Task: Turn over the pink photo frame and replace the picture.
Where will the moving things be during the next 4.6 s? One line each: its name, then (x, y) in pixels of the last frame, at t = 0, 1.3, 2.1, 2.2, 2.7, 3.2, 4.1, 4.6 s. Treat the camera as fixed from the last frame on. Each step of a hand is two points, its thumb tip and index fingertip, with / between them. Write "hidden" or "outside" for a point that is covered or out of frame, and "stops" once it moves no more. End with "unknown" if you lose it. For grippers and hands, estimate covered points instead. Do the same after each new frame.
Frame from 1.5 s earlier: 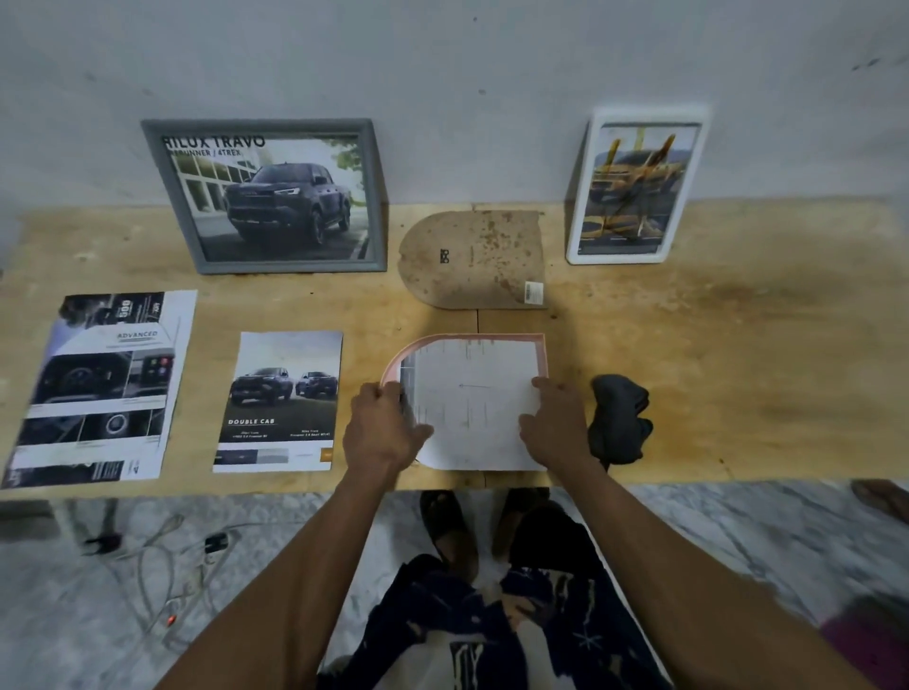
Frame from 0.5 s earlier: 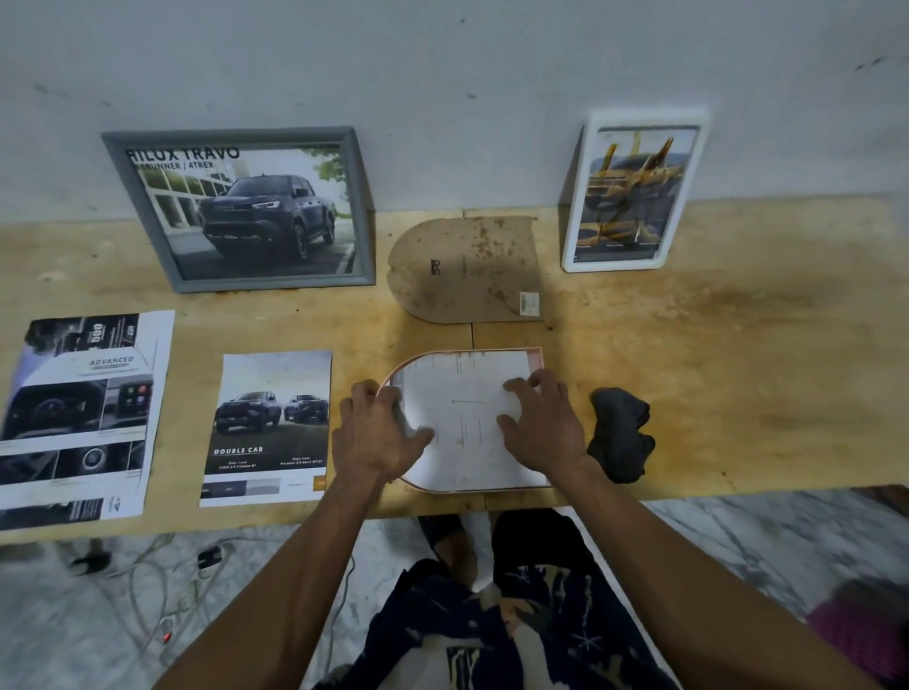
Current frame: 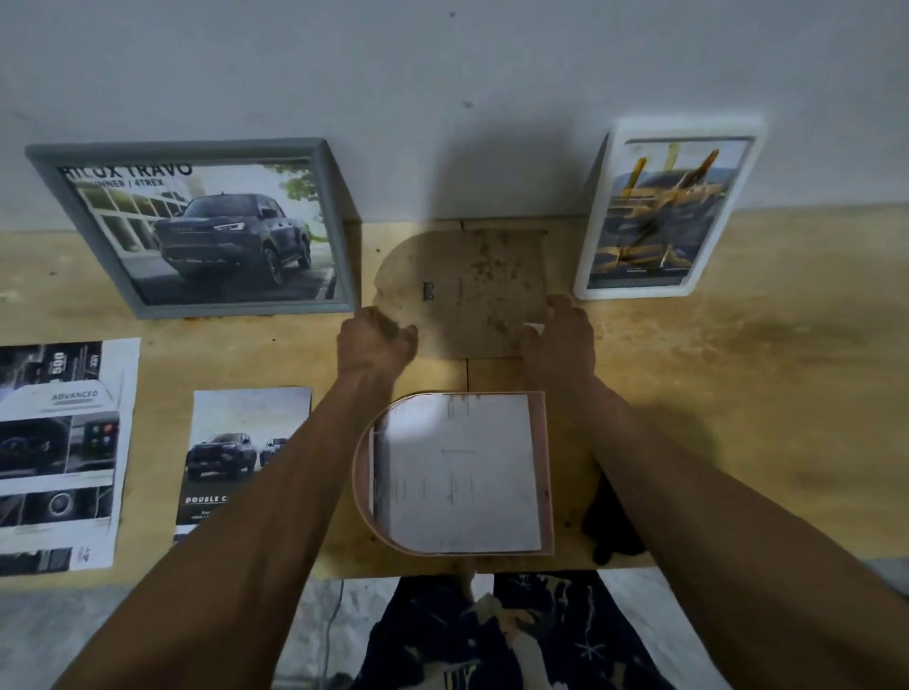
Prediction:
pink arched photo frame: (454, 474) (454, 474) (444, 455) (443, 456) (449, 457) (458, 460) stops
arched brown backing board: (463, 293) (472, 445) (521, 475) (516, 474) (477, 471) (458, 473) stops
left hand: (418, 325)/(392, 325) (417, 474)/(366, 456) (375, 488)/(350, 474) (375, 490)/(351, 475) (369, 483)/(360, 474) (377, 473)/(366, 479) (448, 537)/(401, 437) (447, 538)/(400, 435)
right hand: (517, 326)/(547, 301) (528, 449)/(583, 399) (564, 484)/(619, 437) (561, 481)/(615, 436) (519, 478)/(573, 443) (500, 476)/(548, 451) (493, 526)/(510, 445) (528, 524)/(528, 468)

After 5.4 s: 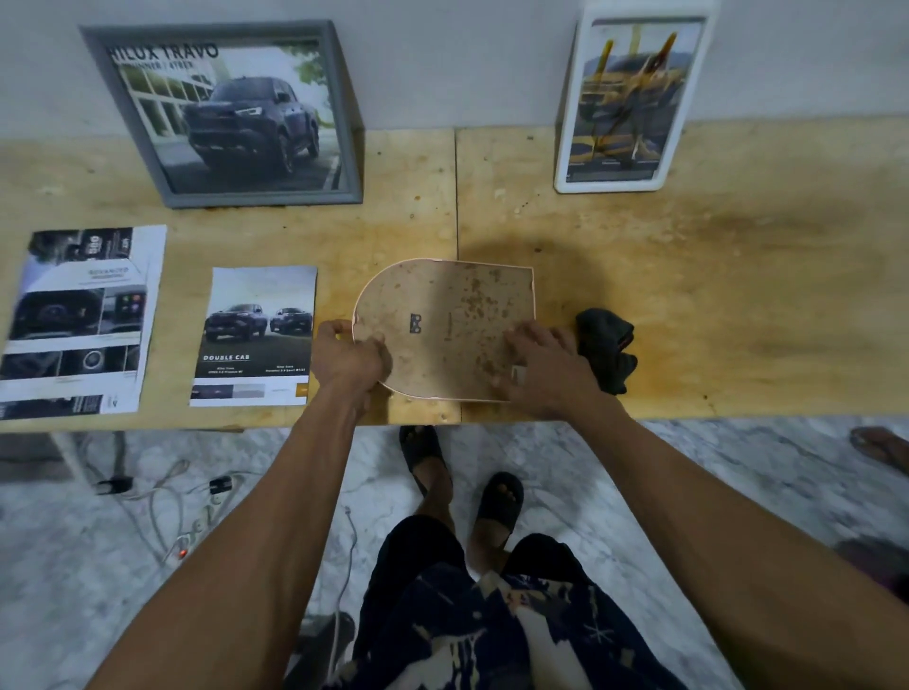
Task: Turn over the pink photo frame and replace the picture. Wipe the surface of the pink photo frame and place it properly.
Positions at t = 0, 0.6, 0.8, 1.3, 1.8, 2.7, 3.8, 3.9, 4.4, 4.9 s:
pink arched photo frame: (446, 330) (449, 272) (482, 253) (462, 295) (462, 322) stops
dark pickup truck picture with white back: hidden hidden (487, 261) (460, 294) (459, 318) (468, 316) (449, 316) stops
dark cleaning cloth: (606, 349) (606, 349) (606, 349) (606, 349) (606, 349) (605, 338) (498, 293) (494, 292) (459, 280) (427, 317)
left hand: (379, 333)/(353, 330) (347, 248)/(362, 271) (365, 268)/(371, 280) (381, 313)/(385, 313) (413, 352)/(392, 333) (411, 354)/(391, 337) (401, 313)/(393, 281) stops
right hand: (494, 378)/(509, 332) (531, 308)/(515, 293) (586, 257)/(569, 255) (527, 316)/(541, 290) (516, 342)/(529, 333) (573, 360)/(592, 314) (486, 301)/(500, 267) (482, 303)/(496, 268) (452, 294)/(456, 249) (430, 333)/(421, 295)

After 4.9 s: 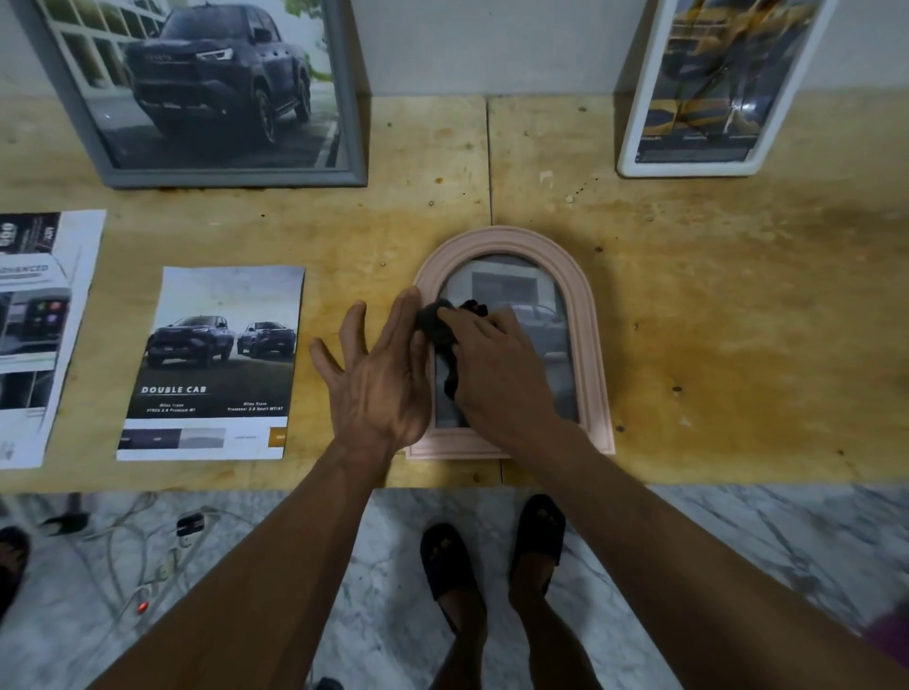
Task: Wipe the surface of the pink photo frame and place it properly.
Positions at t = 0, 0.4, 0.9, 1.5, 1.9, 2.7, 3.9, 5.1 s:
dark cleaning cloth: (454, 339) (462, 392) (519, 405) (548, 378) (535, 303) (495, 408) (458, 339) (509, 375)
right hand: (458, 361)/(446, 309) (472, 420)/(446, 376) (537, 428)/(510, 415) (535, 407)/(554, 346) (521, 320)/(543, 262) (512, 432)/(483, 386) (452, 318)/(438, 307) (525, 390)/(503, 362)

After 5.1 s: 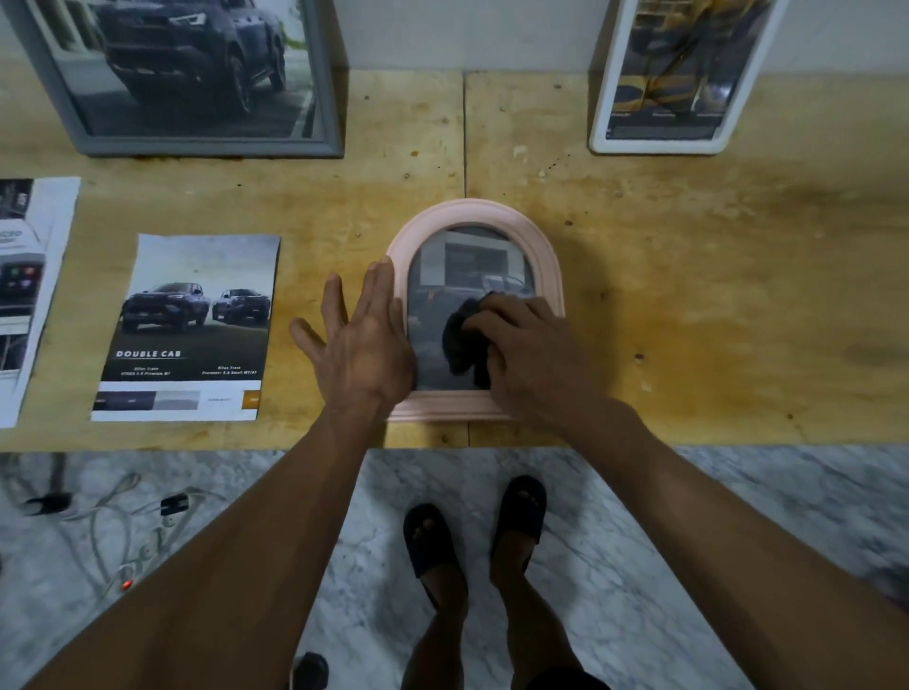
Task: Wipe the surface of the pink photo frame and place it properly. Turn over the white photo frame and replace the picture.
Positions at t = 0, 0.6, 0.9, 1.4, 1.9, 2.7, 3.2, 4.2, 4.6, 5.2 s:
pink arched photo frame: (473, 312) (473, 312) (473, 312) (473, 312) (473, 313) (477, 125) (468, 6) (466, 5) stops
dark pickup truck picture with white back: (469, 306) (469, 306) (469, 306) (469, 306) (473, 309) (478, 120) (468, 4) (467, 7) outside outside
dark cleaning cloth: (476, 339) (544, 372) (614, 349) (637, 336) (644, 368) stops
left hand: (391, 294)/(383, 258) (392, 295)/(387, 258) (391, 296)/(386, 258) (390, 298)/(386, 258) (382, 304)/(384, 303) (335, 156)/(319, 114) (379, 25)/outside (392, 33)/(369, 11) (400, 62)/(346, 40) (583, 131)/(549, 108)
right hand: (492, 354)/(472, 328) (565, 387)/(558, 385) (636, 351)/(626, 343) (626, 355)/(645, 320) (557, 320)/(557, 322) (638, 159)/(652, 110) (573, 38)/(588, 13) (548, 47)/(556, 40) (572, 51)/(594, 16) (813, 157)/(804, 139)

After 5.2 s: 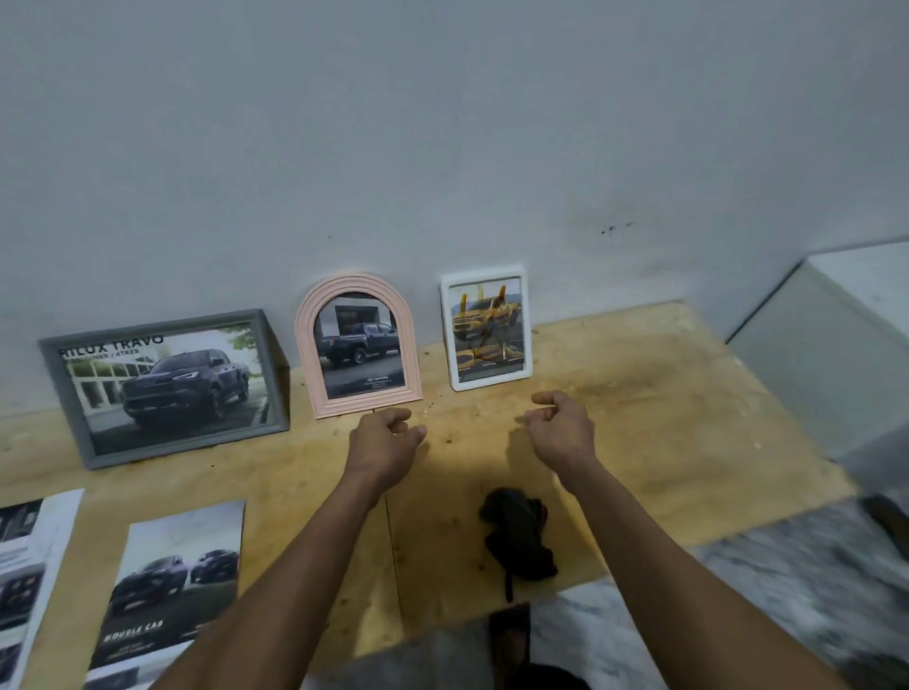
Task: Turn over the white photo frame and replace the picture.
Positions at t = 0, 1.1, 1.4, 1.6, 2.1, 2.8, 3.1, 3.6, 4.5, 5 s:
white rectangular photo frame: (487, 329) (493, 331) (480, 349) (424, 390) (308, 473) (361, 549) (369, 554) stops
left hand: (422, 423)/(406, 407) (454, 324)/(460, 333) (430, 343)/(444, 350) (362, 394)/(380, 398) (196, 494)/(223, 508) (274, 599)/(272, 609) (306, 602)/(301, 599) (319, 592)/(310, 588) (316, 510)/(291, 511) (317, 505)/(298, 518)
right hand: (535, 412)/(534, 399) (537, 313)/(531, 321) (526, 320)/(518, 329) (481, 369)/(471, 375) (371, 465)/(357, 457) (436, 558)/(434, 541) (434, 562)/(436, 544) (439, 556)/(437, 550) (402, 584)/(427, 513) (402, 583)/(428, 513)

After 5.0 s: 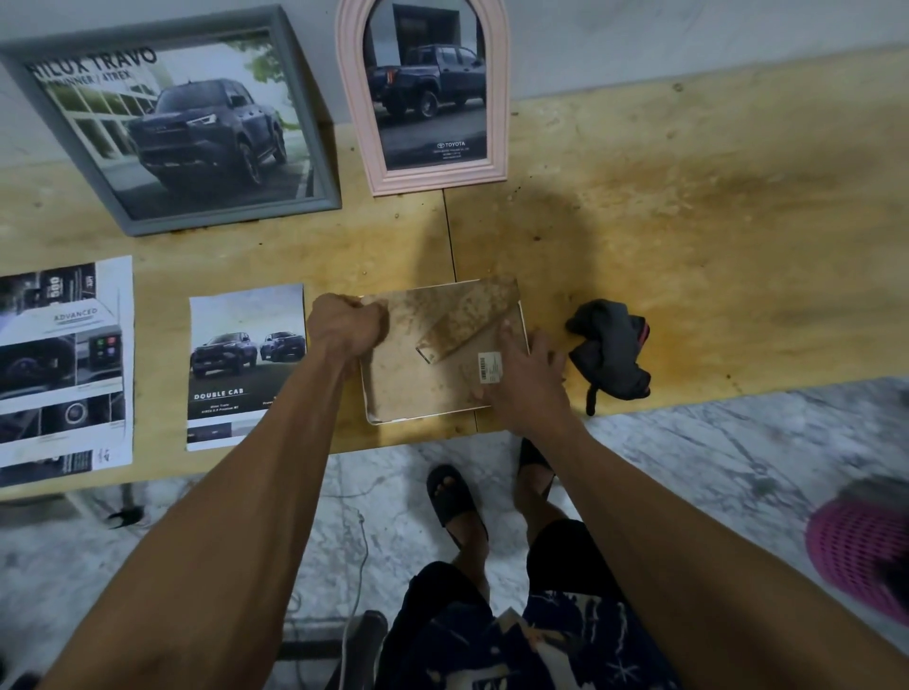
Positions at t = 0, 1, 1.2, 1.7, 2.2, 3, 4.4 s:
white rectangular photo frame: (446, 351) (445, 352) (447, 350) (447, 353) (444, 359) (457, 352) (469, 343)
rectangular brown backing board with stand: (445, 350) (444, 350) (440, 349) (412, 357) (377, 357) (607, 231) (617, 212)
left hand: (381, 298)/(361, 310) (413, 357)/(379, 358) (408, 357)/(371, 357) (369, 359)/(350, 360) (328, 370)/(308, 376) (563, 271)/(515, 221) (437, 304)/(407, 279)
right hand: (476, 387)/(508, 320) (478, 386)/(507, 320) (480, 384)/(510, 318) (501, 361)/(507, 322) (493, 338)/(511, 306) (652, 243)/(695, 226) (561, 273)/(567, 246)

